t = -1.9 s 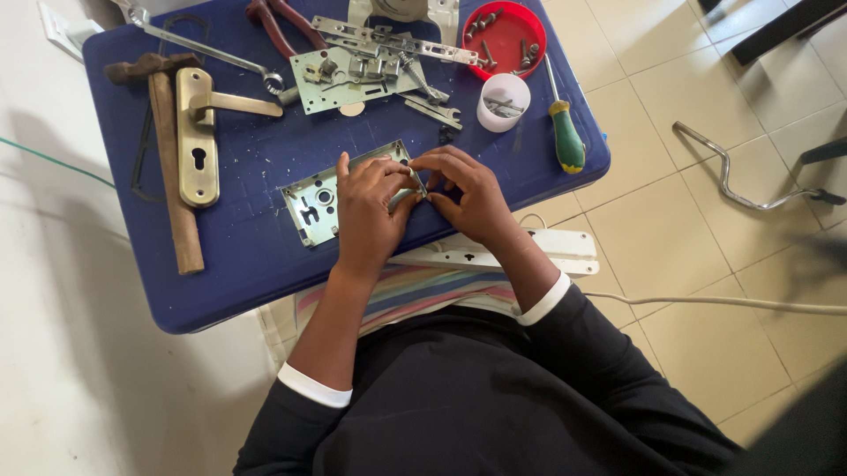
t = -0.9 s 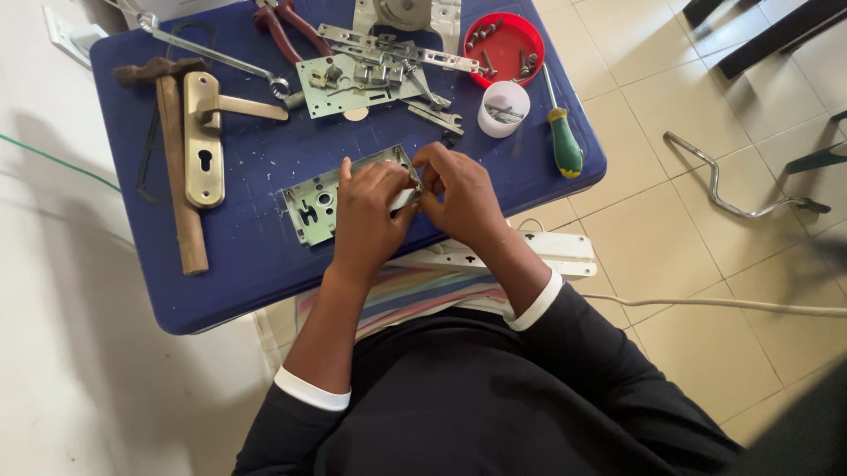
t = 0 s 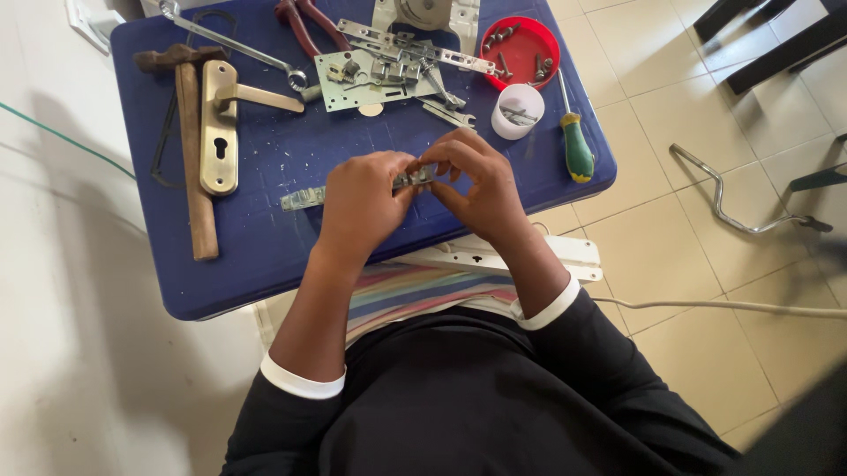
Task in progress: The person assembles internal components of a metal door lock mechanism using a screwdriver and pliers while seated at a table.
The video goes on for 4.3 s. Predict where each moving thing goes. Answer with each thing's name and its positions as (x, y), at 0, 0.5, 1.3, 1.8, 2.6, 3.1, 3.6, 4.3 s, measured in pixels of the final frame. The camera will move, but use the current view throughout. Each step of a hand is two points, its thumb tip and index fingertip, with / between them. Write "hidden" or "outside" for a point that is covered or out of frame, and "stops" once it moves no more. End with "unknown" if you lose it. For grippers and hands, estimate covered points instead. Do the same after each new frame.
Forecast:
right hand: (428, 189)/(424, 160) (426, 196)/(416, 178) (429, 191)/(423, 170) (428, 188)/(425, 168) (431, 189)/(423, 170) (433, 189)/(429, 169) (435, 188)/(432, 173) (555, 128)/(564, 114)

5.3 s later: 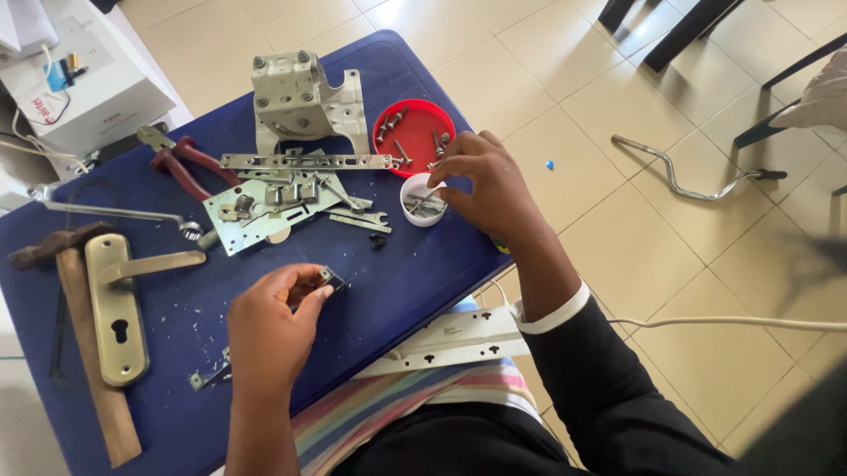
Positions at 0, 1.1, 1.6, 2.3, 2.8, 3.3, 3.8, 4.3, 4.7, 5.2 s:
small screw: hidden hidden hidden hidden hidden hidden (403, 199) (331, 283) (321, 287) (319, 292)
right hand: (441, 194)/(435, 185) (430, 203)/(417, 200) (431, 203)/(423, 202) (428, 198)/(422, 202) (427, 197)/(420, 199) (420, 199)/(417, 202) (404, 206)/(407, 200) (342, 285)/(338, 274) (327, 285)/(332, 269) (326, 290)/(326, 278)

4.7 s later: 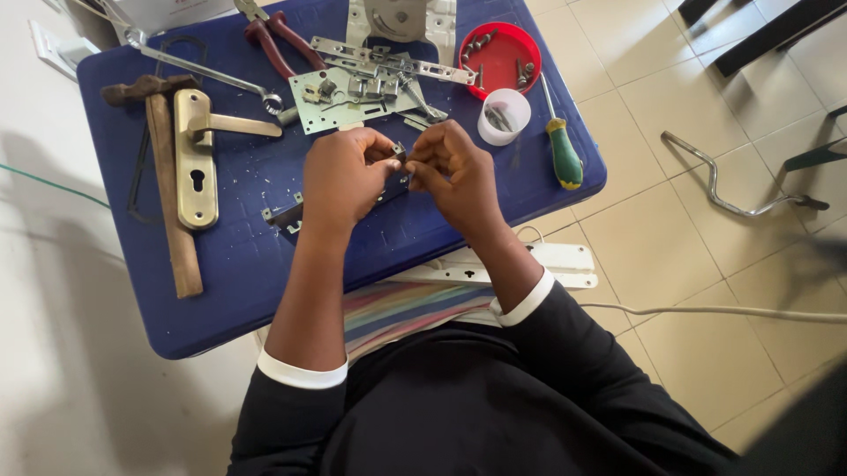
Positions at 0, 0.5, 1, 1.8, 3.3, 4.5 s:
right hand: (410, 164)/(420, 148) (410, 167)/(417, 151) (412, 171)/(419, 147) (411, 170)/(415, 163) (407, 168)/(416, 155) (407, 167)/(414, 168)

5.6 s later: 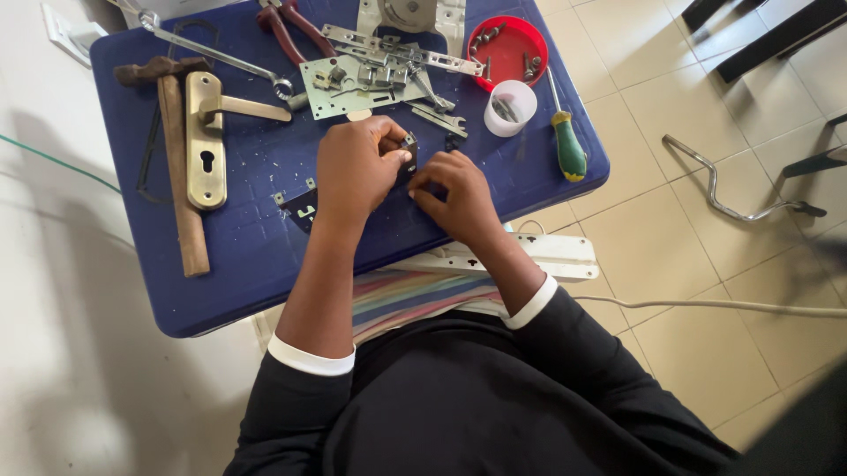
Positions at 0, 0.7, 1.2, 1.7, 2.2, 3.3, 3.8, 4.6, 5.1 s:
small screw: (410, 192) (420, 154) (420, 148) (417, 141) hidden (414, 146) hidden hidden hidden
right hand: (415, 195)/(416, 186) (427, 159)/(426, 152) (424, 154)/(428, 148) (423, 148)/(428, 139) (415, 128)/(416, 118) (425, 148)/(428, 140) (421, 145)/(418, 135) (419, 145)/(414, 132) (422, 144)/(422, 135)

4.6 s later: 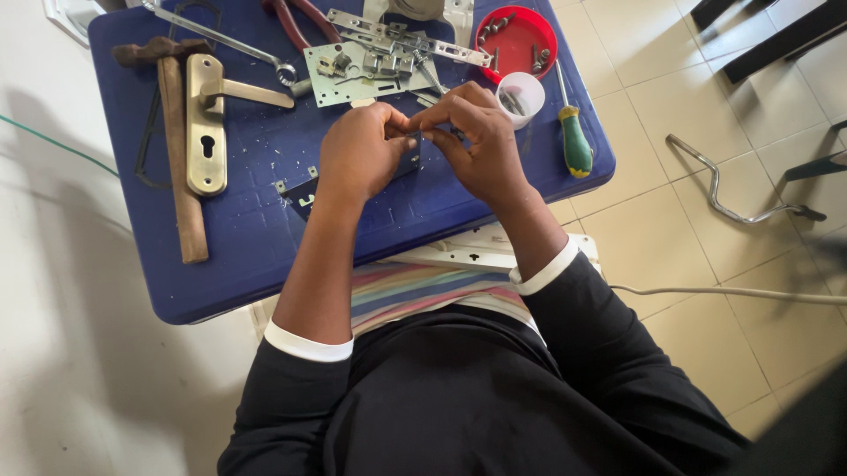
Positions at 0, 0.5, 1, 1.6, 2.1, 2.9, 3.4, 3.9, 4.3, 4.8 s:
metal lock case: (351, 171) (350, 170) (349, 170) (348, 172) (348, 171) (350, 170) (351, 176) (358, 193) stops
right hand: (425, 135)/(420, 122) (428, 135)/(427, 125) (416, 148)/(423, 135) (416, 140)/(426, 133) (418, 139)/(425, 145) (420, 144)/(432, 140) (422, 146)/(432, 144) stops

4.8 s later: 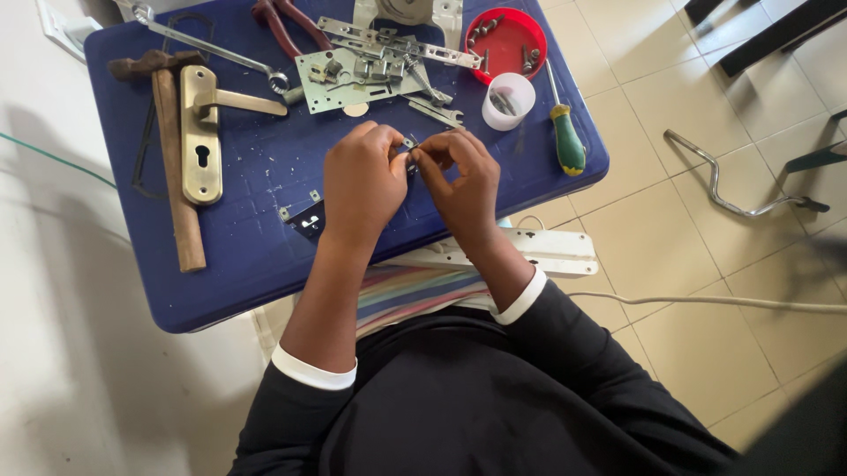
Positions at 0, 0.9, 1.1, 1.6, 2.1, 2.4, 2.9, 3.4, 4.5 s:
metal lock case: (351, 193) (367, 212) (362, 216) (360, 221) (373, 225) (378, 225) (378, 224) (384, 224) (353, 221)
left hand: (407, 158)/(399, 146) (387, 146)/(388, 145) (382, 149)/(384, 153) (375, 152)/(377, 154) (378, 155)/(377, 160) (383, 157)/(376, 160) (382, 157)/(375, 158) (379, 159)/(373, 157) (372, 184)/(361, 159)
right hand: (417, 151)/(425, 150) (407, 152)/(412, 151) (401, 154)/(404, 152) (392, 162)/(398, 158) (398, 163)/(395, 158) (400, 161)/(395, 156) (397, 160)/(392, 156) (395, 158)/(389, 158) (380, 159)/(378, 161)

